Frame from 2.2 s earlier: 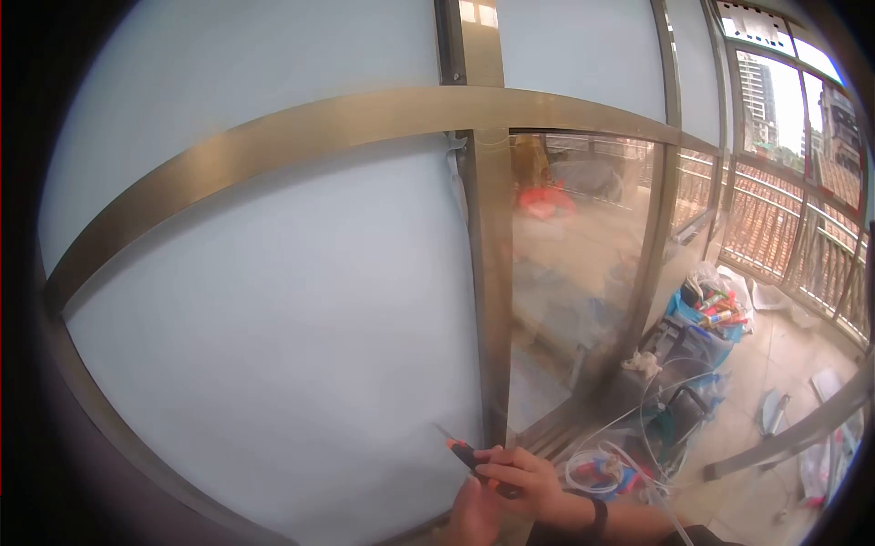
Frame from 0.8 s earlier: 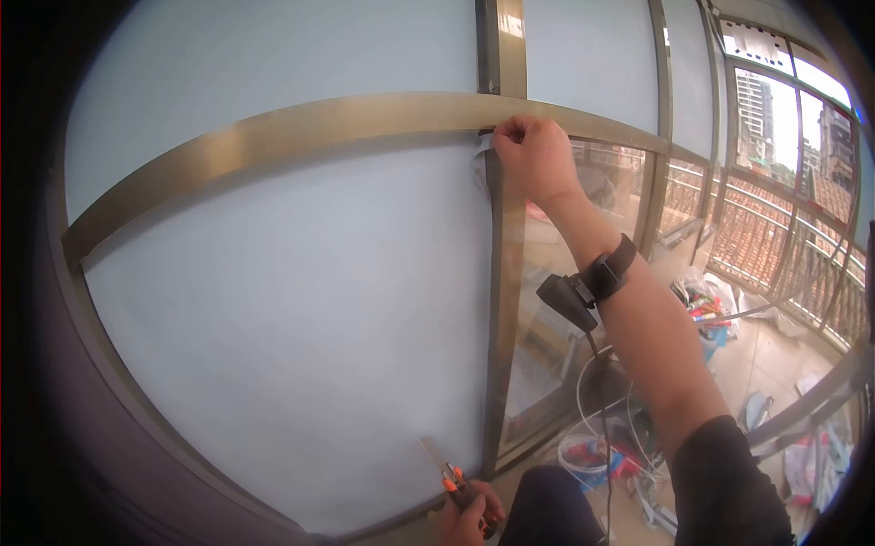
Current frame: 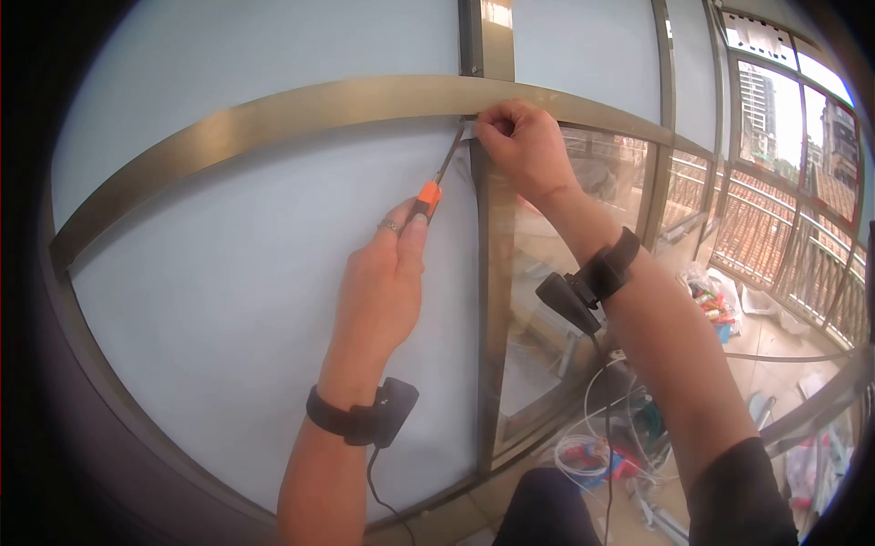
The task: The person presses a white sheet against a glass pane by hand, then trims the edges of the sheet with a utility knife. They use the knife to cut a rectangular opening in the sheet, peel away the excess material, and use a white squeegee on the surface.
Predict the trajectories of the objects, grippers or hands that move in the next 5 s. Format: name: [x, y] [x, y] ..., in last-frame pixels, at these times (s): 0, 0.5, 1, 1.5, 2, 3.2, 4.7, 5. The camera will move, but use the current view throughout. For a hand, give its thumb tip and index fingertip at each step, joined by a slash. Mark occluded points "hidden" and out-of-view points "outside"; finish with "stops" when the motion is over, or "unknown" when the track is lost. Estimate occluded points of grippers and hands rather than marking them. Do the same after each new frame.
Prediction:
orange and black utility knife: [427, 202] [427, 179] [433, 171] [434, 167] [431, 171] [395, 371] [407, 434] [424, 495]
thin strip of white film: [463, 153] [463, 153] [464, 152] [462, 152] [470, 151] [544, 251] [479, 458] [494, 468]
left hand: [424, 232]/[418, 227] [411, 217]/[405, 183] [411, 206]/[409, 176] [407, 204]/[408, 170] [405, 204]/[403, 180] [397, 389]/[389, 368] [407, 442]/[404, 426] [423, 500]/[422, 488]
right hand: [483, 128]/[487, 127] [482, 134]/[482, 133] [484, 133]/[482, 131] [483, 132]/[482, 129] [495, 129]/[496, 129] [583, 279]/[611, 261] [571, 428]/[586, 423] [519, 468]/[535, 459]

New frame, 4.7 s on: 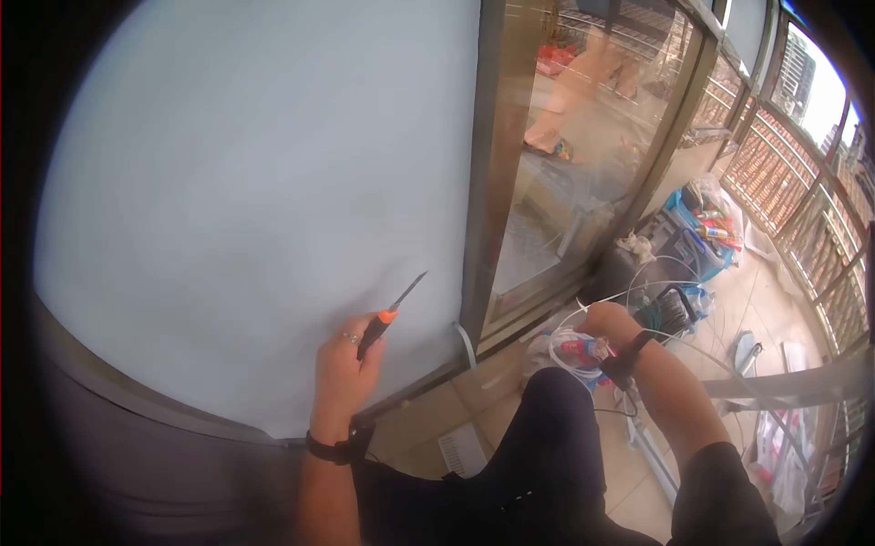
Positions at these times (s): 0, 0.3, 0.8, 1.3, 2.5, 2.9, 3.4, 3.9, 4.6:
orange and black utility knife: [379, 326] [404, 392] [407, 425] [412, 405] [432, 454] stops
thin strip of white film: [468, 347] [482, 358] [460, 356] [487, 391] [465, 363] [466, 361] [474, 364] [481, 367] [498, 381]
left hand: [378, 338]/[374, 315] [402, 404]/[401, 388] [405, 437]/[403, 427] [411, 418]/[409, 409] [446, 370]/[451, 356] [440, 364]/[449, 350] [438, 366]/[449, 350] [447, 369]/[451, 361] [446, 383]/[449, 372]
right hand: [574, 324]/[590, 321] [511, 362]/[529, 353] [468, 346]/[468, 358] [502, 399]/[510, 404] [463, 357]/[470, 357] [470, 358]/[474, 358] [486, 364]/[491, 366] [497, 370]/[501, 371] [510, 398]/[517, 399]

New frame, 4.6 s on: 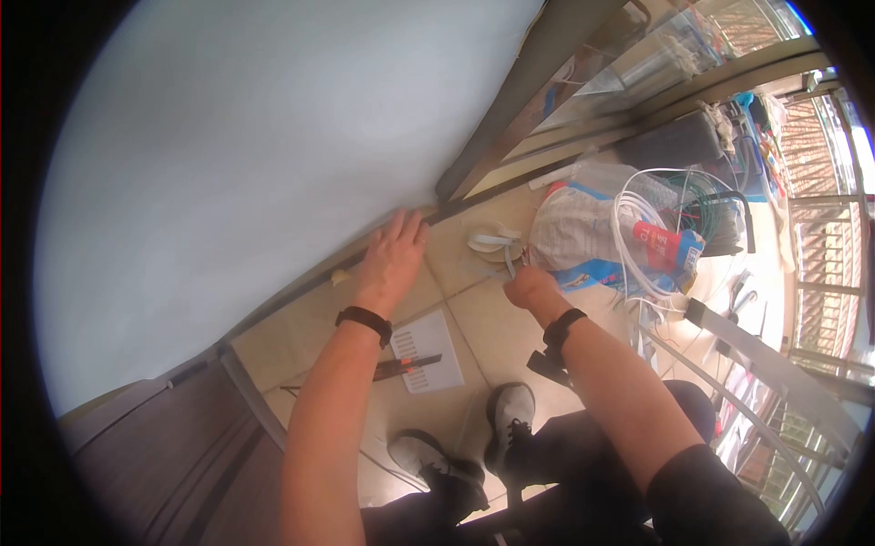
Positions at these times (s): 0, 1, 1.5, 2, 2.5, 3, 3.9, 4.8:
thin strip of white film: [495, 246] [467, 267] [461, 266] [461, 302] [469, 287] [541, 337] hidden hidden
left hand: [412, 248]/[419, 227] [462, 295]/[464, 289] [440, 289]/[436, 283] [446, 310]/[439, 295] [463, 292]/[464, 300] [453, 320]/[453, 317] [431, 362]/[397, 354] unknown
right hand: [512, 280]/[519, 279] [462, 297]/[468, 298] [477, 267]/[482, 241] [457, 307]/[456, 301] [476, 314]/[468, 299] [652, 356]/[656, 351] [651, 390]/[640, 343] [624, 264]/[617, 259]

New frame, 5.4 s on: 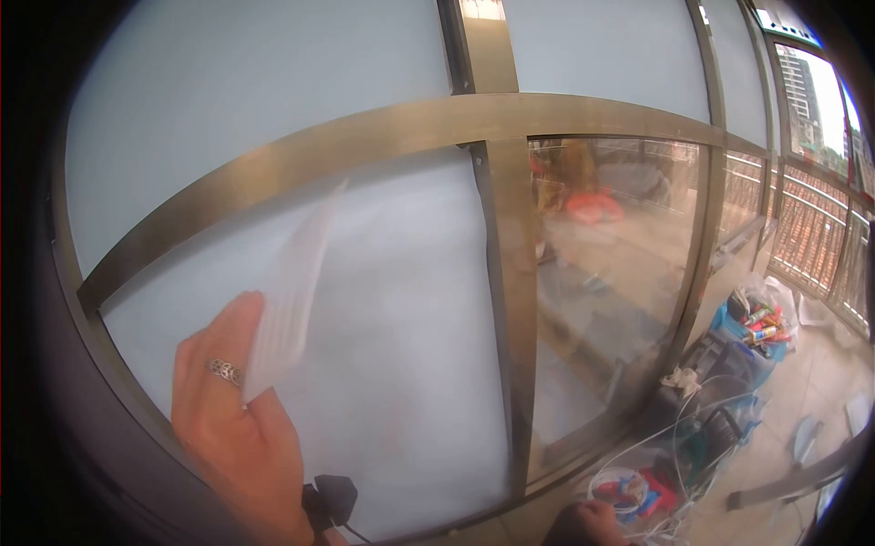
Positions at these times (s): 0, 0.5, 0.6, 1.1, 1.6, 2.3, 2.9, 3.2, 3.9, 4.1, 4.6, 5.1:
white slotted squeegee: [294, 293] [404, 383] [411, 421] [284, 417] [315, 502] [414, 480] [444, 499] [454, 505] [473, 464] [484, 482] [482, 495] [459, 501]
left hand: [265, 355]/[272, 308] [407, 410]/[417, 376] [411, 436]/[421, 405] [281, 439]/[292, 409] [327, 516]/[331, 492] [421, 502]/[430, 483] [450, 526]/[454, 508] [456, 530]/[459, 511] [443, 475]/[444, 471] [460, 498]/[461, 495] [467, 510]/[467, 509] [466, 513]/[464, 513]
right hand: [580, 508]/[579, 505] [568, 510]/[568, 511] [565, 510]/[566, 511] [562, 510]/[561, 509] [555, 509]/[555, 506] [563, 513]/[564, 510] [568, 520]/[570, 518] [572, 524]/[574, 522] [579, 525]/[580, 523] [579, 526]/[580, 524] [590, 533]/[590, 530] [593, 530]/[594, 531]

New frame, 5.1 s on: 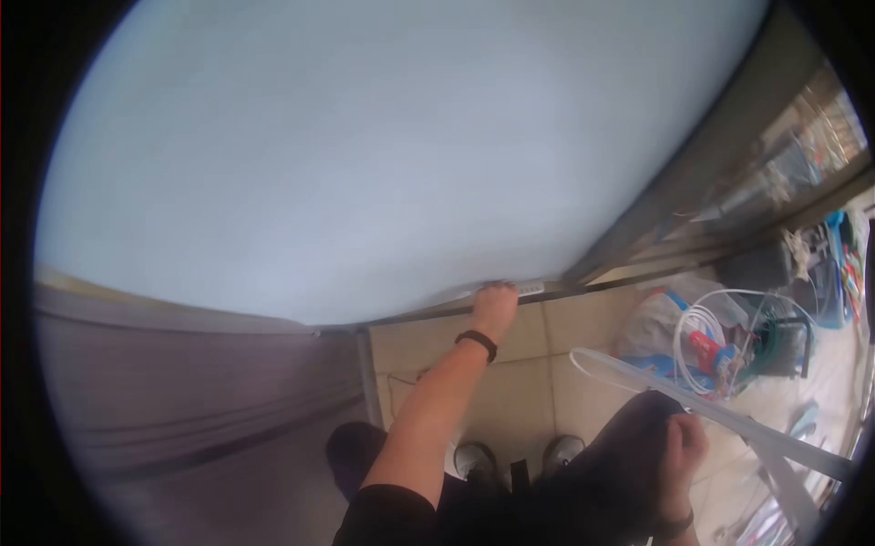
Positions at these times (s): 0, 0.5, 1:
white slotted squeegee: [503, 289] [434, 323] [284, 395]
left hand: [504, 298]/[502, 296] [429, 331]/[427, 330] [245, 406]/[236, 370]
right hand: [674, 425]/[673, 424] [663, 414]/[662, 413] [444, 531]/[448, 441]

